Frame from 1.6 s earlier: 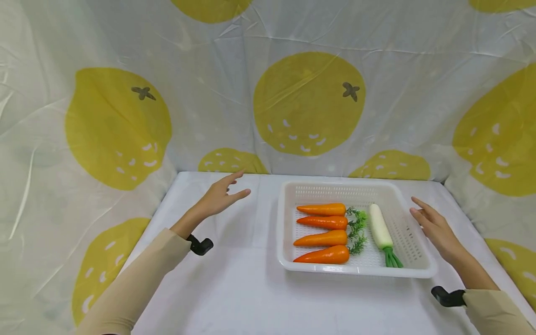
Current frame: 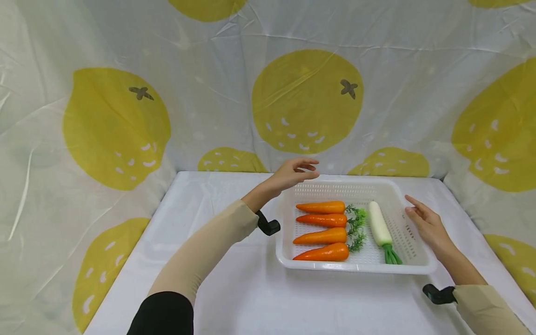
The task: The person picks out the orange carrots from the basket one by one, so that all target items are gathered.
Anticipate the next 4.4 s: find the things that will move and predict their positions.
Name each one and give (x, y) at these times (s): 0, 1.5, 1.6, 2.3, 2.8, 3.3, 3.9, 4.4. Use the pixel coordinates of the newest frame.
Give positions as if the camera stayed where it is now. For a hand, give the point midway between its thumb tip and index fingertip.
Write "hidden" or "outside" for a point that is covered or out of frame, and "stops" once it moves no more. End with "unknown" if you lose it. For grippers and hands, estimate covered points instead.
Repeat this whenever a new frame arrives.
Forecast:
orange carrot with green leaves: (325, 207) (325, 207) (325, 207) (327, 210) (329, 208) (332, 203) (326, 196) (309, 189)
left hand: (313, 169) (333, 202) (332, 203) (330, 209) (332, 208) (337, 202) (331, 195) (314, 188)

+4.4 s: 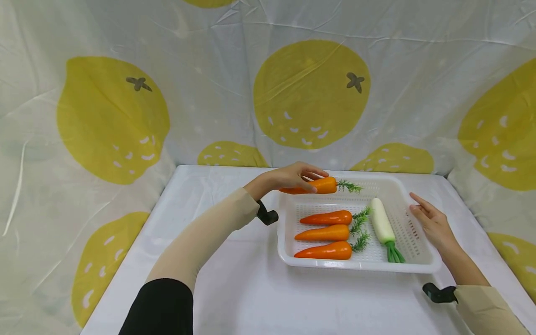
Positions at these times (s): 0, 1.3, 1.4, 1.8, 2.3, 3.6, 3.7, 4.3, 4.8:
orange carrot with green leaves: (312, 186) (248, 185) (244, 186) (232, 190) (231, 198) (234, 206) stops
left hand: (317, 185) (253, 182) (249, 183) (236, 188) (234, 196) (237, 205) (237, 204) (247, 184) (279, 175)

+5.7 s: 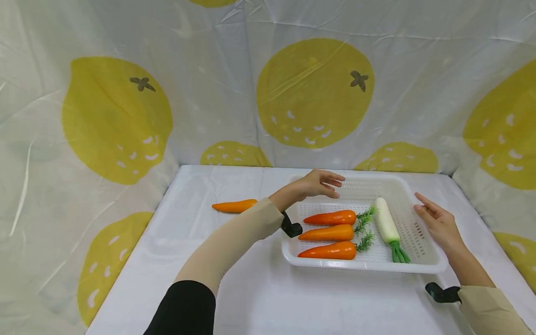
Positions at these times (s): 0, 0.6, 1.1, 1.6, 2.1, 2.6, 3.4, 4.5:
dark orange carrot with green leaves: (333, 218) (333, 218) (333, 218) (334, 218) (334, 218) (335, 208) (333, 197) (288, 206)
left hand: (337, 189) (342, 199) (341, 208) (340, 218) (339, 217) (340, 207) (338, 194) (292, 203)

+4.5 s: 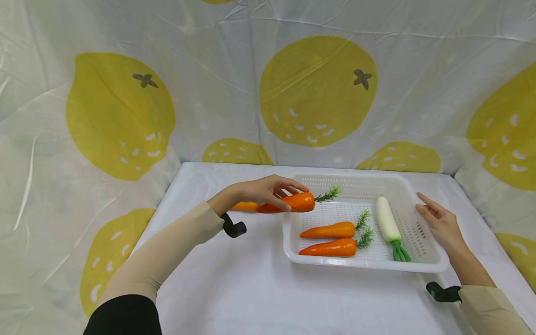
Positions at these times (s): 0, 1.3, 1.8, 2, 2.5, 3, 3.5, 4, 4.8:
dark orange carrot with green leaves: (290, 204) (231, 221) (227, 226) (229, 226) (232, 226) (234, 223) stops
left hand: (294, 201) (239, 220) (234, 225) (235, 226) (239, 225) (240, 224) (239, 221) (247, 204) (299, 189)

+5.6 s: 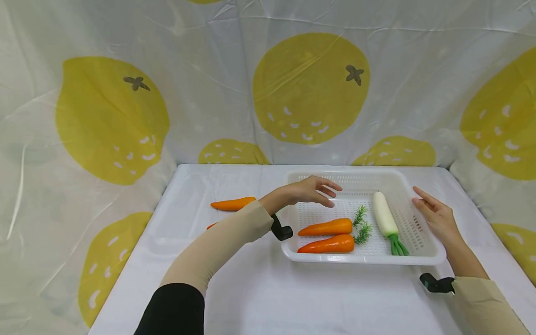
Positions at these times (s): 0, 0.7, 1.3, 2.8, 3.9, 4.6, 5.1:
orange carrot with green leaves: (330, 227) (330, 227) (330, 227) (333, 217) (324, 213) (293, 216) (268, 226)
left hand: (333, 199) (340, 210) (342, 219) (340, 215) (333, 209) (301, 211) (275, 222)

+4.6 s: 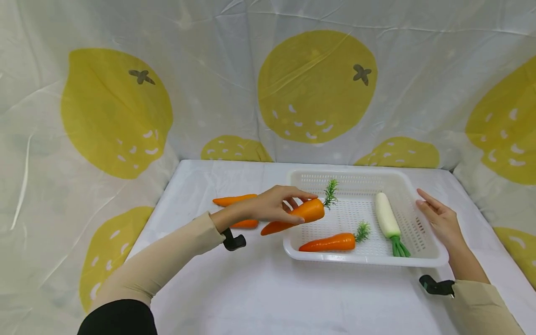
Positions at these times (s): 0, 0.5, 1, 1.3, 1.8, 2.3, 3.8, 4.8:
orange carrot with green leaves: (297, 215) (272, 225) (250, 236) (240, 242) (239, 248) (239, 247) (246, 249) (246, 249)
left hand: (305, 211) (279, 221) (256, 233) (246, 240) (246, 248) (246, 246) (289, 195) (346, 214)

